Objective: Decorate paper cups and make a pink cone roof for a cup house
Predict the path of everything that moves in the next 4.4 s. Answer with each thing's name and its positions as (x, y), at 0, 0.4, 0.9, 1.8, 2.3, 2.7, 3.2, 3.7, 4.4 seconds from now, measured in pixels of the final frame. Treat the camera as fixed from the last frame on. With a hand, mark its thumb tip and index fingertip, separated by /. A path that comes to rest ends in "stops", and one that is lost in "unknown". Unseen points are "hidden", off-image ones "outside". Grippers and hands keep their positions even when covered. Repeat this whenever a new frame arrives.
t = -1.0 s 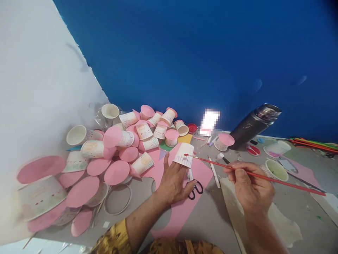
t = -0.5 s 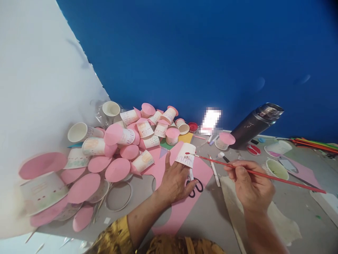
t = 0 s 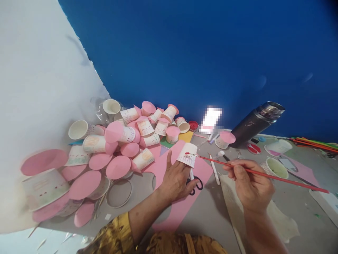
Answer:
white decorated paper cup: (187, 155) (187, 152) (196, 160) (196, 164) (176, 146) (177, 147) (179, 148) stops
long red paintbrush: (256, 173) (272, 174) (234, 172) (235, 169) (257, 183) (247, 180) (251, 180) (251, 180) (254, 181)
left hand: (198, 179)/(194, 168) (196, 179)/(194, 167) (171, 151)/(195, 153) (170, 157)/(197, 159) (174, 167)/(181, 144) unknown
right hand: (235, 165)/(231, 165) (251, 162)/(243, 159) (217, 164)/(218, 151) (217, 164)/(219, 151) (240, 177)/(228, 169) (229, 174)/(220, 168) (233, 174)/(223, 168) stops

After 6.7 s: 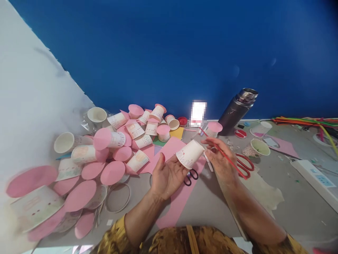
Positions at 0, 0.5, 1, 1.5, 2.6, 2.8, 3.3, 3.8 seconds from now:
white decorated paper cup: (190, 154) (176, 145) (175, 145) (176, 146) (178, 147) stops
long red paintbrush: (222, 152) (238, 165) (238, 165) (243, 162) (247, 162) (245, 156) (242, 155) (243, 159)
left hand: (163, 149)/(186, 149) (153, 146)/(170, 140) (154, 146)/(170, 140) (153, 145)/(170, 140) (158, 146)/(173, 140) (157, 145)/(175, 142) (156, 147)/(172, 143) (158, 147)/(171, 142)
right hand: (207, 149)/(207, 141) (220, 159)/(209, 157) (219, 159)/(208, 159) (225, 157)/(214, 156) (230, 156)/(217, 154) (235, 150)/(223, 149) (233, 151)/(219, 153) (231, 154)/(217, 155)

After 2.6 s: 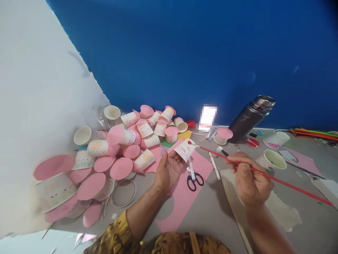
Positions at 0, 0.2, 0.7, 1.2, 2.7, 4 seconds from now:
long red paintbrush: (260, 173) (259, 166) (254, 165) (256, 169) (268, 168) (255, 165)
left hand: (166, 146)/(181, 142) (165, 146)/(182, 144) (164, 147)/(179, 144) (165, 147)/(178, 144) (195, 175)/(193, 162) (197, 174)/(194, 158)
right hand: (241, 164)/(227, 161) (247, 158)/(233, 156) (245, 159)/(229, 159) (242, 162)/(226, 161) (252, 159)/(239, 159) (241, 159)/(229, 160)

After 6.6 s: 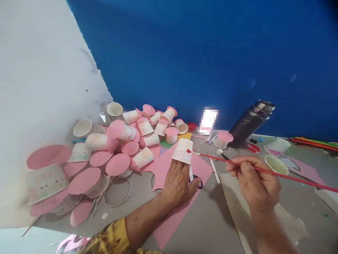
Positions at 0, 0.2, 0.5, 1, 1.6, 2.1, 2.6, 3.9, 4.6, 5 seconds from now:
long red paintbrush: (262, 170) (261, 170) (261, 170) (265, 169) (266, 169) (293, 172) (250, 107) (198, 104) stops
left hand: (198, 177)/(193, 155) (198, 177)/(193, 154) (198, 177)/(193, 155) (199, 179)/(195, 161) (200, 180)/(195, 168) (197, 177)/(194, 161) (180, 153)/(184, 145) (162, 141)/(180, 141) (184, 157)/(178, 141) (186, 155)/(181, 141)
right hand: (245, 163)/(235, 162) (248, 164)/(237, 164) (247, 163)/(237, 163) (252, 162)/(240, 164) (246, 160)/(235, 162) (262, 153)/(251, 153) (237, 107)/(231, 115) (186, 145)/(186, 135) (187, 152)/(188, 145) (186, 151)/(186, 143)

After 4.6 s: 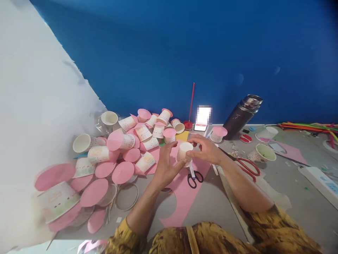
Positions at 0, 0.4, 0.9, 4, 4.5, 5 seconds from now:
white decorated paper cup: (184, 152) (181, 153) (168, 152) (151, 146) (182, 144) (203, 144)
left hand: (184, 160)/(177, 145) (186, 157)/(180, 144) (161, 153)/(158, 141) (139, 146)/(142, 143) (183, 148)/(181, 137) (205, 145)/(205, 138)
right hand: (186, 153)/(186, 146) (186, 153)/(185, 144) (201, 169)/(200, 174) (201, 174)/(200, 177) (204, 166)/(201, 170) (201, 169)/(202, 175)

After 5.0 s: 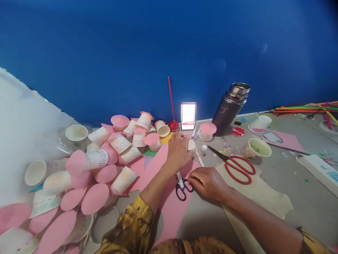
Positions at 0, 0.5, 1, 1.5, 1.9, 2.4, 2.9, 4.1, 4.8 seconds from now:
small black-handled scissors: (181, 184) (181, 184) (181, 184) (181, 184) (186, 181) (190, 178) (191, 170) stops
white pen: (180, 179) (180, 179) (180, 173) (186, 167) stops
pink paper sheet with circular cutouts: (169, 188) (169, 188) (169, 188) (169, 188) (169, 188) (169, 189) (172, 181) (171, 187) (171, 187)
thin white paper ring: hidden hidden hidden hidden (140, 205) (130, 208) (131, 210) (131, 210) (139, 225)
left hand: (192, 149)/(191, 140) (186, 145)/(181, 131) (167, 203)/(167, 185) (145, 204)/(146, 197) (150, 215)/(147, 214) (155, 216)/(156, 205) (176, 209)/(173, 190) (161, 228)/(166, 229) (141, 237)/(146, 237)
right hand: (189, 178)/(191, 184) (190, 178)/(193, 184) (182, 188)/(187, 184) (192, 175)/(196, 174) (188, 186)/(191, 184) (192, 184)/(195, 180) (196, 171)/(200, 172) (244, 177)/(242, 179) (201, 175)/(203, 179)

